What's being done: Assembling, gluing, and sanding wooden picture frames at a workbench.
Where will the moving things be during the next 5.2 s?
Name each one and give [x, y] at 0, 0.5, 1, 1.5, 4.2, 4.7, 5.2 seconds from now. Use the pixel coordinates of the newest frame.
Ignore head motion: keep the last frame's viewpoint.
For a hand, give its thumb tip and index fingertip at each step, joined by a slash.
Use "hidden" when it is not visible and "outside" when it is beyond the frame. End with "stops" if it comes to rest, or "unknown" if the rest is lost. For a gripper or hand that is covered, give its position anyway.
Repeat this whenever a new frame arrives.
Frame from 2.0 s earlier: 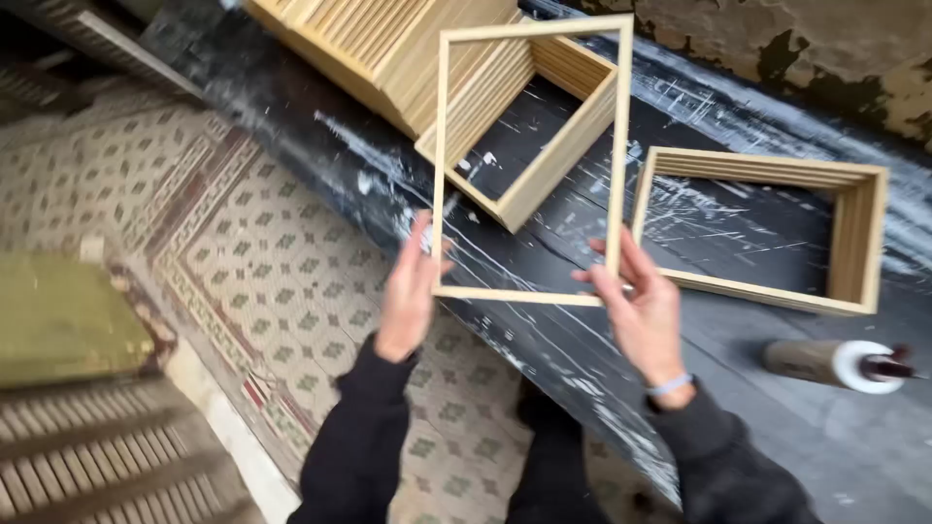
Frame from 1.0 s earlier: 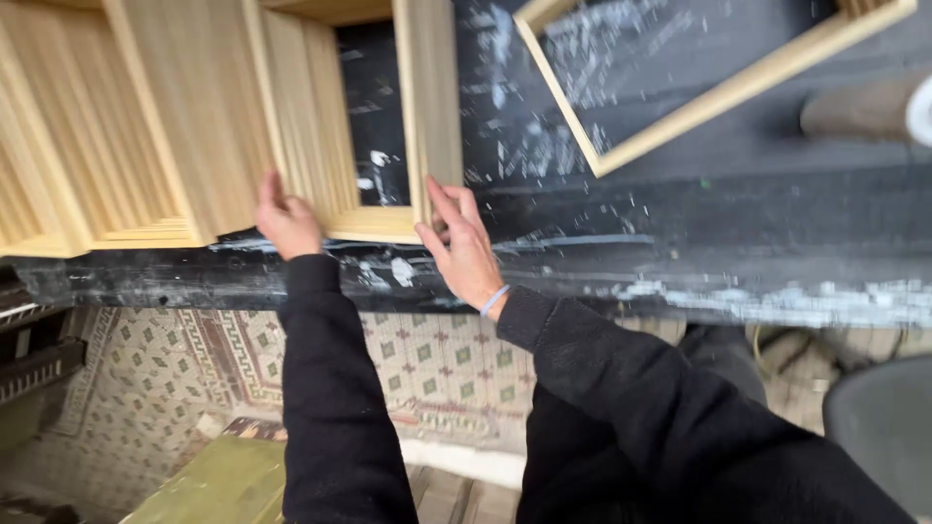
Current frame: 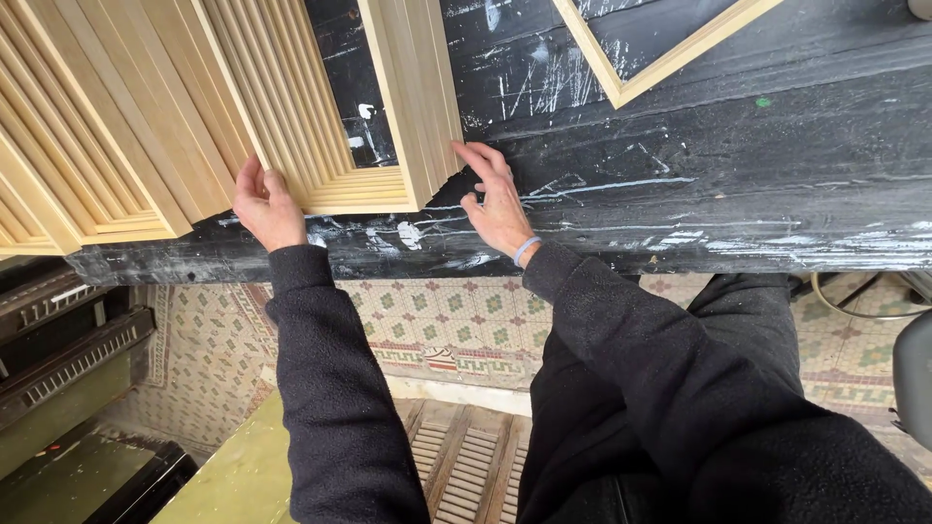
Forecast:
light wooden picture frame: [309, 70] [311, 70] [334, 66] [352, 46] hidden hidden hidden
light wooden picture frame: [655, 15] [655, 15] [655, 15] [655, 15] [655, 15] [655, 15] [781, 184]
white glue bottle with brown nozzle: [922, 7] [922, 7] [922, 7] [922, 7] hidden outside outside
left hand: [269, 177]/[253, 153] [272, 164]/[279, 165] [281, 157]/[295, 156] [295, 147]/[302, 145] outside outside outside
right hand: [471, 199]/[453, 144] [459, 201]/[440, 154] [467, 202]/[438, 162] [427, 177]/[455, 105] unknown

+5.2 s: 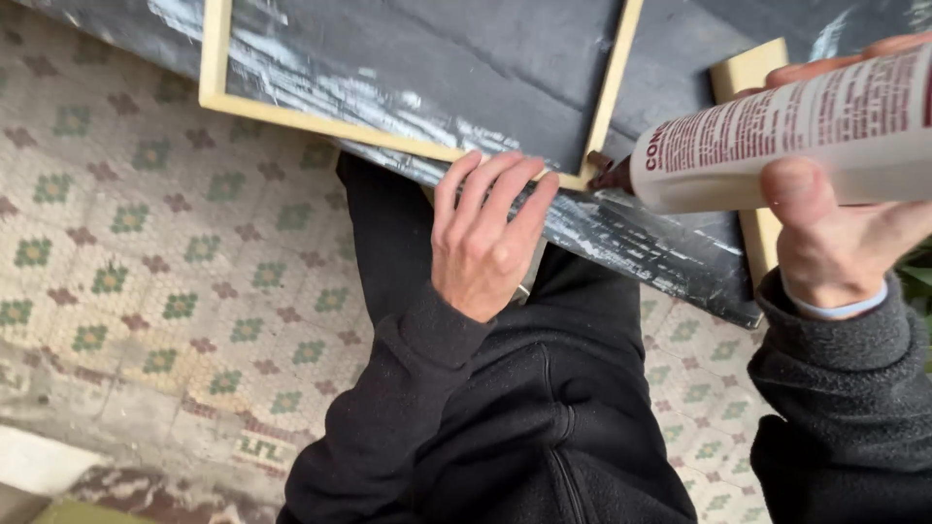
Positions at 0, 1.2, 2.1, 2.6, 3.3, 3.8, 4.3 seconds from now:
light wooden picture frame: [422, 51] [427, 76] [435, 34] [438, 39] [422, 40] [410, 36] [385, 18]
white glue bottle with brown nozzle: [786, 143] [703, 141] hidden hidden hidden hidden hidden
left hand: [537, 199]/[550, 170] [542, 186]/[555, 163] [541, 191]/[561, 164] [549, 184]/[568, 159] [539, 176]/[559, 150] [543, 173]/[567, 148] [612, 85]/[620, 39]
right hand: [800, 158]/[893, 58] [738, 191]/[770, 95] unknown

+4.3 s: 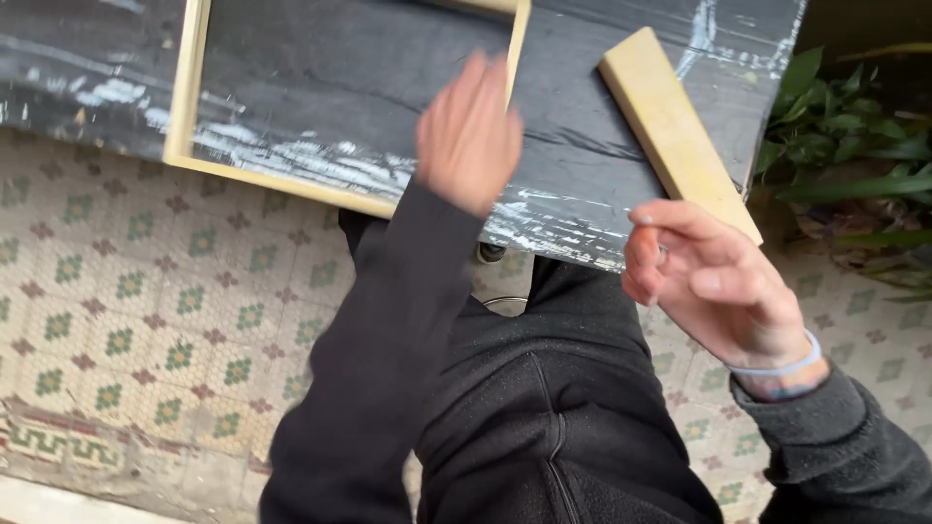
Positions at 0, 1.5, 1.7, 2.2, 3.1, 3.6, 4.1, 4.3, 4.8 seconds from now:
light wooden picture frame: [347, 90] [358, 145] [362, 144] [357, 142] [356, 150] [367, 136] [357, 118] [360, 118] [364, 82]
left hand: [502, 112]/[496, 74] [441, 235]/[445, 207] [442, 236]/[446, 208] [441, 238]/[443, 212] [438, 237]/[439, 217] [443, 240]/[446, 216] [436, 242]/[438, 217] [443, 283]/[421, 198] [472, 36]/[453, 7]
right hand: [711, 277]/[639, 212] [542, 244]/[491, 203] [570, 257]/[526, 221] [529, 247]/[494, 210] [568, 262]/[521, 216] [554, 280]/[501, 233] [559, 286]/[523, 224] [597, 321]/[540, 241] [715, 132]/[696, 175]

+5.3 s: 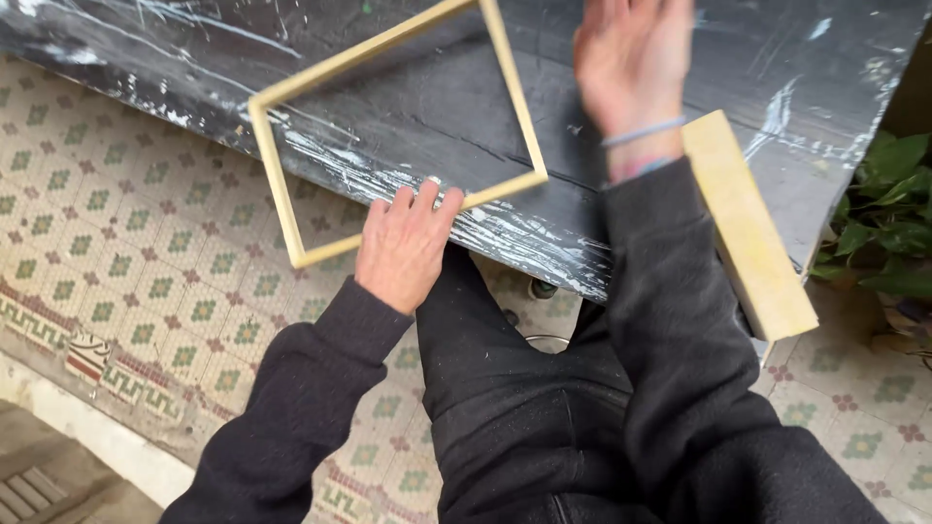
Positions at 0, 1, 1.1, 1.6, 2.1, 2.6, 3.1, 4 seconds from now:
light wooden picture frame: [396, 134] [455, 149] [460, 153] [432, 174] [436, 196] [445, 203] [458, 210] [462, 213]
white glue bottle with brown nozzle: hidden hidden [834, 275] [724, 248] [689, 244] [652, 256] [662, 243] [677, 237]
left hand: [431, 225]/[448, 195] [494, 261]/[507, 234] [510, 279]/[520, 254] [516, 265]/[525, 252] stops

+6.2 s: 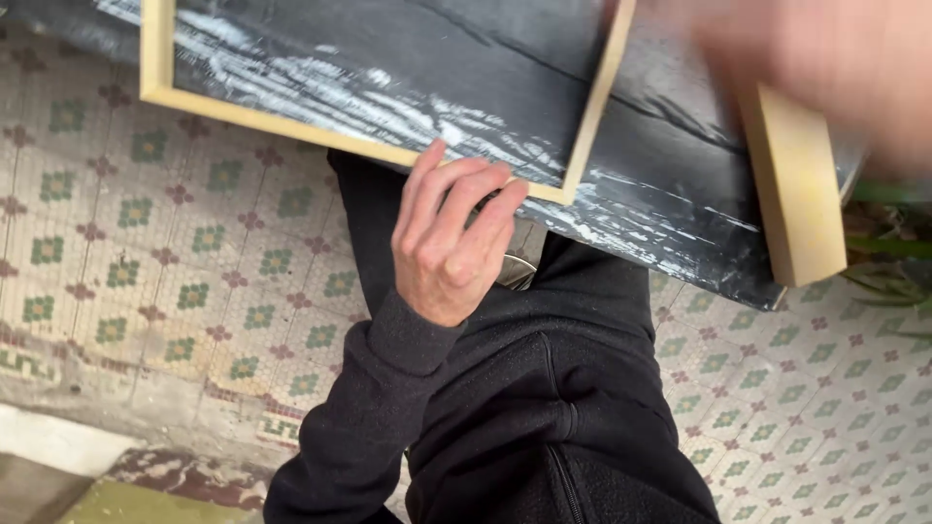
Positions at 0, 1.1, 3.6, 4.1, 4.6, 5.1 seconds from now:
light wooden picture frame: [386, 51] [371, 11] [411, 80] [419, 97] [428, 118] [432, 127]
white glue bottle with brown nozzle: hidden hidden [784, 222] [756, 174] [724, 189] [720, 192]
left hand: [502, 201]/[516, 181] [601, 66]/[570, 9] [483, 230]/[496, 201] [486, 220]/[504, 192] [492, 216]/[510, 194] [493, 217]/[512, 192]
right hand: [690, 167]/[636, 85] [730, 341]/[699, 266] [852, 384]/[796, 161] [779, 219]/[814, 108] [724, 254]/[734, 129] [713, 251]/[724, 141]

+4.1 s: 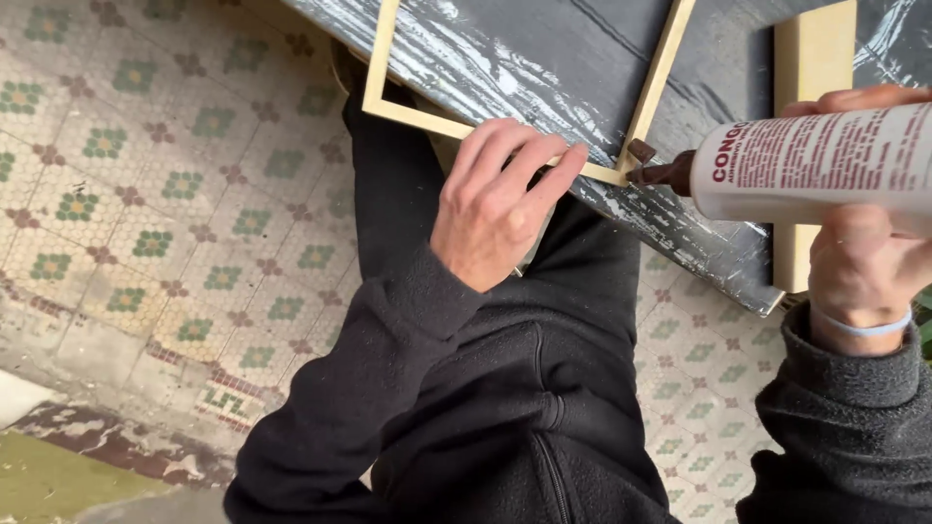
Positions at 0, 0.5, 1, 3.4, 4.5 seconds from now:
light wooden picture frame: [527, 29] [528, 54] [527, 64] outside outside
white glue bottle with brown nozzle: [823, 166] [801, 168] [791, 174] hidden hidden
left hand: [550, 171]/[580, 143] [556, 169]/[584, 146] [556, 170]/[586, 145] [581, 174]/[609, 139] [588, 169]/[636, 133]
right hand: [842, 204]/[885, 117] [796, 221]/[815, 121] [775, 225]/[802, 131] unknown

